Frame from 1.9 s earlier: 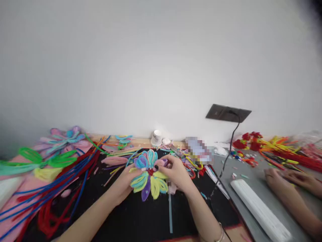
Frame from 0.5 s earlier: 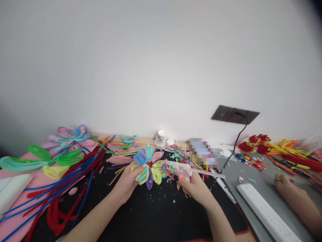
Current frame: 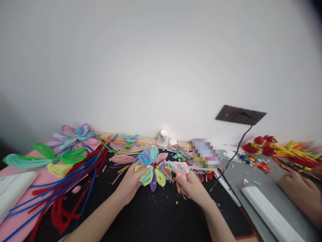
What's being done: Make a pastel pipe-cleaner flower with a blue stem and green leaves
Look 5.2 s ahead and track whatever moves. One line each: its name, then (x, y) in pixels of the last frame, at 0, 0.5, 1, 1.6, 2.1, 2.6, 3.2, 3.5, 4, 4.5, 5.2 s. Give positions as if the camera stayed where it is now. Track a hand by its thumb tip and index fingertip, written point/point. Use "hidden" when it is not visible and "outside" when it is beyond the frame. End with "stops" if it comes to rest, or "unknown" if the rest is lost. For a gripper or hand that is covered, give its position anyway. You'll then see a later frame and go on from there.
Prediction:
pink hot glue gun: (180, 169) (180, 168) (180, 169) (184, 188) (182, 192) stops
light blue pipe-cleaner petal: (130, 136) (130, 136) (130, 136) (130, 136) (130, 136) (137, 135) (145, 133) (148, 132) (171, 155) (164, 159) (164, 162)
right hand: (175, 175)/(180, 190) (175, 174)/(178, 188) (177, 176)/(179, 188) (194, 194)/(188, 182) (140, 139)/(135, 138) unknown

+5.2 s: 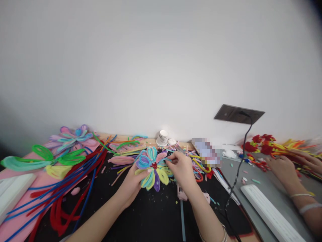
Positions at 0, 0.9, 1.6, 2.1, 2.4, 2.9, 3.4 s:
right hand: (168, 161)/(169, 162) (168, 162)/(172, 164) (162, 160)/(165, 162) (162, 161)/(166, 166) (161, 162)/(164, 166) (162, 165)/(160, 166) (159, 167)/(156, 170)

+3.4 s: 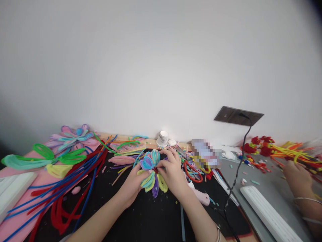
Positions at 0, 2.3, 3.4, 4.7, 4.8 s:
pastel pipe-cleaner flower: (154, 171) (151, 165) (155, 170) stops
pink hot glue gun: (198, 195) (185, 188) (177, 170) stops
left hand: (155, 169)/(153, 162) (149, 165)/(149, 161) (156, 171)/(155, 164) stops
right hand: (159, 167)/(157, 170) (197, 199)/(188, 186) (172, 176)/(177, 190) (172, 174)/(173, 187) (172, 174)/(173, 187)

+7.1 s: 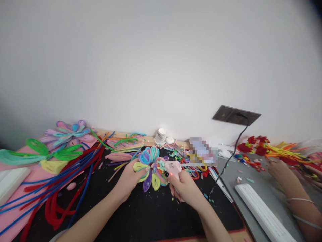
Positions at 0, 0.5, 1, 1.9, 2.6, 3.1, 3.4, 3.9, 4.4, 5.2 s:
pink hot glue gun: (173, 168) (172, 168) (171, 167) (178, 166) (182, 168) (213, 160) (214, 168) (192, 179) (199, 169) (303, 191)
right hand: (168, 175)/(173, 194) (168, 175)/(173, 193) (167, 174)/(172, 192) (172, 171)/(174, 180) (174, 171)/(178, 184) (201, 163)/(201, 173) (200, 174)/(202, 185) (183, 186)/(184, 193) (198, 176)/(196, 169) (274, 188)/(273, 187)

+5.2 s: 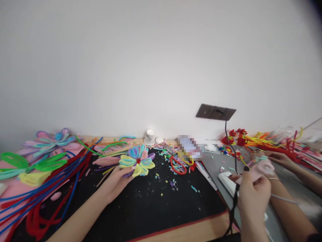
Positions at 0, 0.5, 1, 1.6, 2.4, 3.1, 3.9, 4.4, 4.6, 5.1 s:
pastel pipe-cleaner flower: (138, 161) (138, 162) (140, 164) (140, 166) (142, 166) (142, 167) (142, 167) (136, 163) stops
pink hot glue gun: (262, 169) (241, 165) (227, 163) (227, 165) hidden hidden hidden hidden hidden hidden
light blue pipe-cleaner petal: (147, 163) (147, 164) (149, 169) (150, 173) (150, 174) (149, 175) (149, 175) (145, 170) stops

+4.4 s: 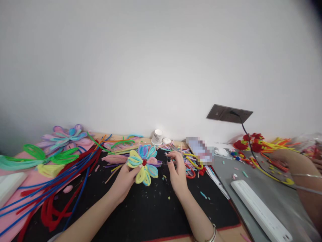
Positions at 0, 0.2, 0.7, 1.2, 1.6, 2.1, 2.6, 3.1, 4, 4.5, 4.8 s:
pastel pipe-cleaner flower: (144, 163) (142, 162) (143, 163) (142, 162) (142, 162) (143, 162) (143, 162) (142, 162) (152, 173) (152, 175) (154, 179)
light blue pipe-cleaner petal: (152, 171) (151, 168) (152, 170) (151, 169) (151, 169) (151, 169) (151, 170) (151, 170) (157, 187) (157, 188) (158, 192)
left hand: (145, 164)/(145, 161) (143, 163)/(142, 160) (144, 163)/(143, 162) (144, 163)/(141, 159) (144, 164)/(141, 160) (144, 164)/(141, 160) (144, 164)/(142, 160) (145, 164)/(142, 159) (151, 174)/(152, 165) (151, 173)/(152, 166) (152, 176)/(154, 167)
right hand: (169, 159)/(167, 157) (175, 156)/(171, 159) (176, 154)/(172, 156) (174, 155)/(172, 162) (186, 152)/(188, 165) (175, 158)/(179, 158) (174, 158)/(175, 155) (197, 155)/(201, 152) (165, 164)/(169, 167) (164, 166)/(164, 158) (164, 166)/(161, 161)

